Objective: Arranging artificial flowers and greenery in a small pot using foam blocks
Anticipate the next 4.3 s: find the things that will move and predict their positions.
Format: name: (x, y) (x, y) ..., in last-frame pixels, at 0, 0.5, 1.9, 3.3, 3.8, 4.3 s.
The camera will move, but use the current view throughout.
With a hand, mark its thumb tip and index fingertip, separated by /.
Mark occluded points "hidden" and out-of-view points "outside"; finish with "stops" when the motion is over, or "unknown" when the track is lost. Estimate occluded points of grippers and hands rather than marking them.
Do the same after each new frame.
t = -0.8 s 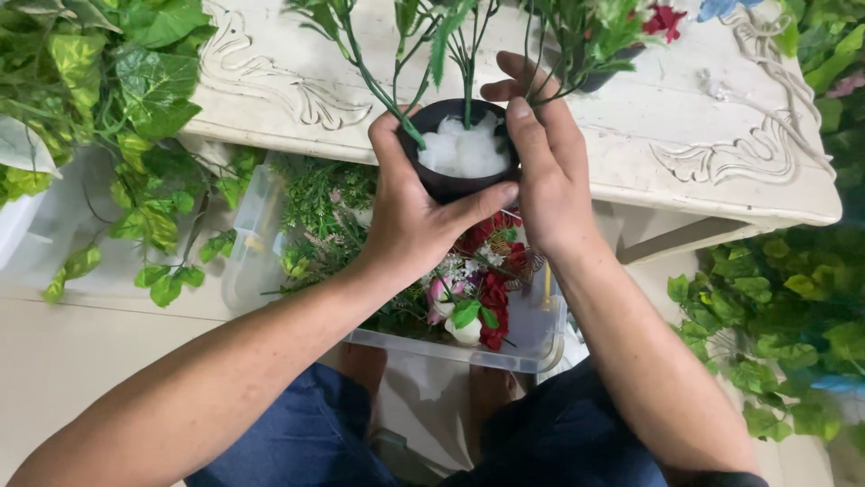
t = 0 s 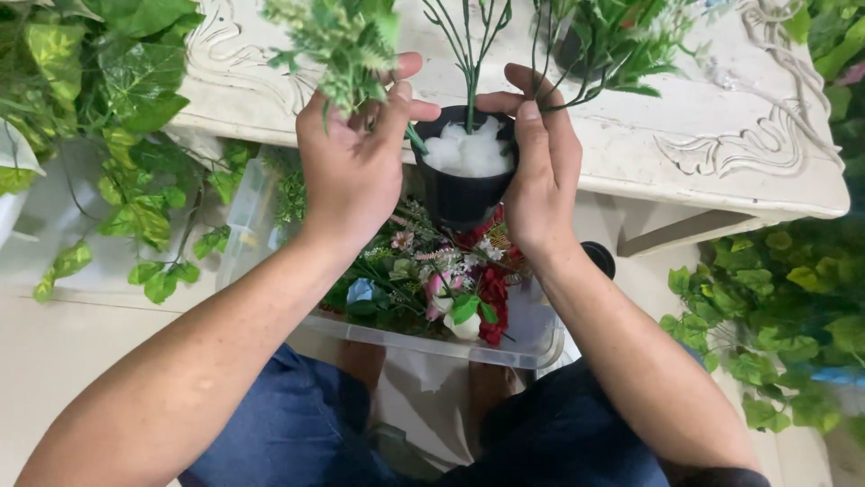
small black pot with white foam and artificial greenery: (466, 165) (462, 164) (472, 171) (466, 163) (514, 186) (483, 165)
left hand: (405, 94)/(407, 63) (429, 112)/(399, 41) (444, 134)/(444, 57) (407, 113)/(427, 65) (466, 214)/(443, 78) (494, 196)/(484, 108)
right hand: (532, 108)/(513, 70) (524, 115)/(510, 78) (563, 127)/(520, 75) (448, 204)/(525, 49) (561, 206)/(513, 44) (541, 184)/(520, 60)

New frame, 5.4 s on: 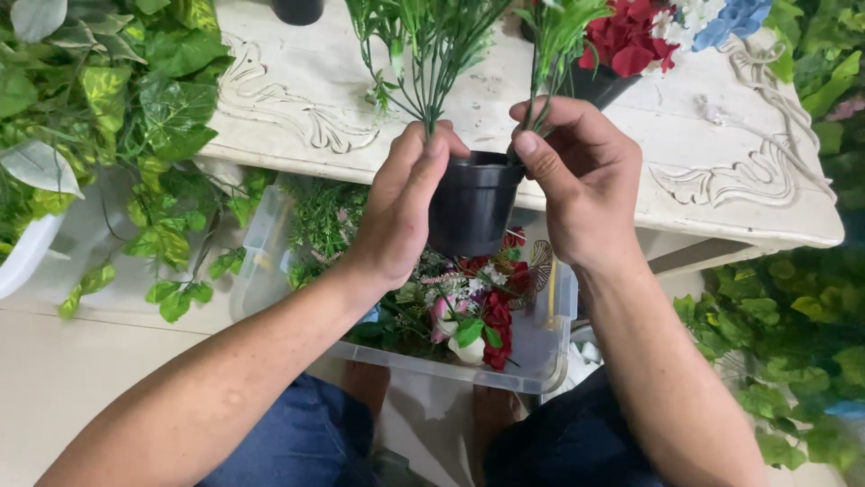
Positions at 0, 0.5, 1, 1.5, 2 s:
left hand: (442, 146)/(465, 162) (436, 142)/(455, 190) (445, 149)/(442, 156) (445, 141)/(449, 125) (422, 128)/(442, 129)
right hand: (515, 146)/(521, 115) (519, 159)/(532, 143) (504, 179)/(516, 163) (503, 165)/(517, 160) (520, 164)/(529, 162)

